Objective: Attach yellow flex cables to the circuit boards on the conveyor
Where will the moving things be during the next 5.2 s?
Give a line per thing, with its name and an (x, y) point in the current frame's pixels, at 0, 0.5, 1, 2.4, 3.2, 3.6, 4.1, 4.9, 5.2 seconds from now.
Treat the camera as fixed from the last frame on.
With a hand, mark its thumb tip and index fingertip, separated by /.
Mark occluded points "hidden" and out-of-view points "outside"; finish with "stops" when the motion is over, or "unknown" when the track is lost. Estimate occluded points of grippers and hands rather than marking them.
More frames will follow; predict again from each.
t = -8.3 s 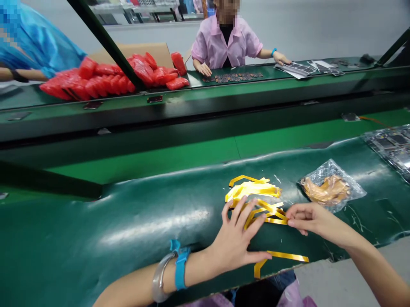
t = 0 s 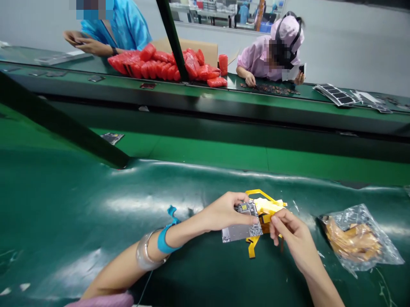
grey circuit board: (242, 222) (242, 217) (241, 216) (240, 226) (245, 221) (247, 217) (248, 218) (241, 226) (238, 231)
yellow flex cable: (272, 220) (269, 217) (267, 217) (278, 251) (272, 215) (271, 211) (270, 213) (269, 240) (270, 252)
left hand: (261, 223)/(253, 214) (258, 220)/(250, 215) (258, 220)/(251, 215) (254, 236)/(247, 233) (257, 224)/(257, 222) (259, 224)/(262, 223) (261, 224)/(264, 221) (258, 232)/(255, 227) (257, 240)/(252, 236)
right hand: (273, 217)/(273, 228) (270, 220)/(270, 230) (267, 222)/(268, 230) (255, 233)/(254, 248) (267, 223)/(269, 217) (268, 222)/(266, 224) (269, 222)/(266, 223) (267, 225)/(263, 223) (261, 233)/(264, 242)

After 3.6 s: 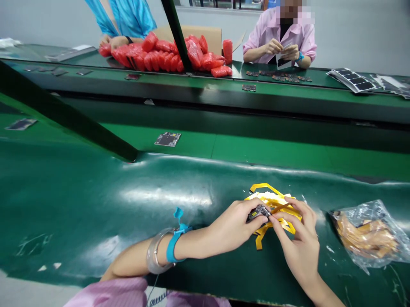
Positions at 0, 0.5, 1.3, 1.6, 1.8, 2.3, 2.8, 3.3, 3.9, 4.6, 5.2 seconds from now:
grey circuit board: (258, 214) (258, 214) (251, 223) (248, 227) (247, 232) (247, 227) (246, 224) (243, 235) (275, 140) stops
grey circuit board: (168, 139) (168, 139) (168, 139) (168, 139) (168, 139) (168, 139) (168, 139) (168, 139) (224, 145) (244, 196) (249, 212)
yellow flex cable: (283, 207) (282, 209) (281, 237) (281, 250) (285, 255) (283, 253) (280, 248) (283, 259) (301, 155) stops
yellow flex cable: hidden hidden hidden hidden hidden hidden hidden hidden hidden (273, 200) (279, 207)
left hand: (267, 218)/(270, 217) (269, 219)/(272, 216) (267, 226)/(263, 221) (265, 234)/(260, 229) (264, 242)/(258, 237) (266, 239)/(258, 235) (265, 235)/(248, 227) (266, 208)/(255, 221) (227, 153)/(227, 140) (255, 190)/(245, 184) (260, 211)/(248, 206)
right hand: (277, 217)/(274, 218) (277, 217)/(274, 217) (276, 219)/(271, 217) (269, 227)/(272, 236) (266, 235)/(272, 247) (264, 234)/(269, 249) (265, 230)/(267, 248) (260, 228)/(259, 228) (296, 140)/(295, 140) (268, 202)/(267, 207) (265, 204)/(268, 207)

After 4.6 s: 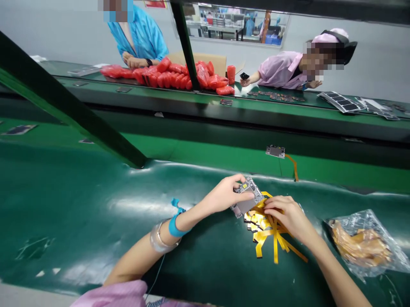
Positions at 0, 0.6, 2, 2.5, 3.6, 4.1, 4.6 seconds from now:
grey circuit board: (247, 197) (250, 210) (242, 215) (241, 219) (257, 158) (290, 149) (290, 149)
yellow flex cable: (272, 206) (275, 209) (278, 240) (277, 244) (286, 181) (306, 161) (306, 161)
left hand: (256, 195)/(246, 190) (260, 216)/(249, 210) (258, 224)/(255, 221) (257, 230)/(254, 225) (203, 153)/(204, 153) unknown
right hand: (267, 208)/(266, 213) (264, 209)/(267, 213) (264, 221)/(269, 230) (260, 227)/(266, 234) (271, 157)/(270, 160) (287, 172)/(286, 173) (255, 204)/(254, 202)

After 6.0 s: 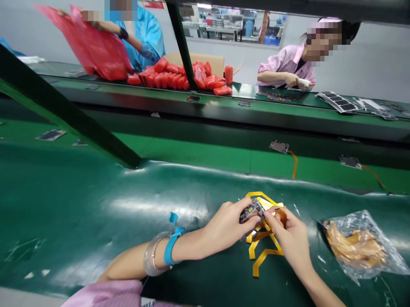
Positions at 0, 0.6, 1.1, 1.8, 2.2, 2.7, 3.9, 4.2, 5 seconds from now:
grey circuit board: (252, 214) (250, 220) (244, 229) (245, 232) (244, 234) (242, 240) (242, 238) (245, 205) (260, 149)
yellow flex cable: (279, 217) (280, 227) (281, 250) (282, 262) (284, 267) (283, 269) (279, 261) (279, 225) (280, 160)
left hand: (257, 217)/(248, 220) (261, 217)/(257, 214) (258, 225)/(253, 227) (258, 227)/(249, 229) (255, 230)/(246, 230) (254, 236)/(245, 234) (263, 218)/(243, 230) (234, 178)/(232, 181) (197, 172)/(200, 166)
right hand: (266, 212)/(267, 216) (268, 222)/(269, 216) (263, 225)/(264, 235) (260, 227)/(261, 237) (259, 228)/(262, 239) (258, 237)/(261, 247) (259, 224)/(254, 231) (250, 200)/(252, 204) (289, 197)/(287, 194)

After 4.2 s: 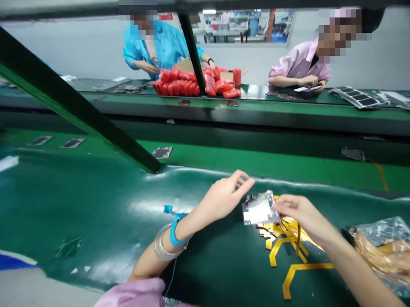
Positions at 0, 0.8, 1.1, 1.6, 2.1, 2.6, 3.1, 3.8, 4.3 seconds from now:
grey circuit board: (260, 209) (271, 150) stops
yellow flex cable: (299, 231) (294, 162) stops
left hand: (253, 183)/(250, 186) (213, 176)/(215, 171) (218, 179)/(221, 172) (247, 182)/(245, 180) (250, 183)/(247, 184) stops
right hand: (270, 205)/(271, 209) (308, 202)/(305, 198) (312, 213)/(305, 210) (290, 230)/(287, 226) (295, 226)/(289, 226) (291, 215)/(282, 211) (265, 209)/(263, 206) (296, 195)/(293, 192) outside

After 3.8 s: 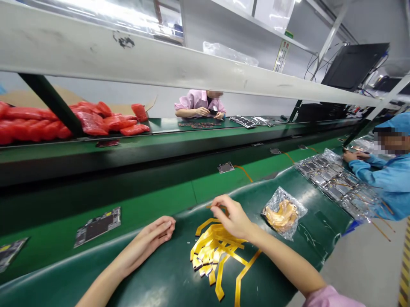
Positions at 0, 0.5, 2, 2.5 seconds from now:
grey circuit board: (10, 254) (10, 254) (67, 238) (185, 246)
yellow flex cable: hidden (274, 183) (267, 190) (229, 245)
left hand: (172, 223)/(175, 224) (173, 222)/(174, 225) (80, 244)/(79, 225) (193, 248)/(184, 247)
right hand: (214, 209)/(211, 208) (275, 183)/(298, 174) (259, 190)/(272, 175) (218, 244)/(214, 241)

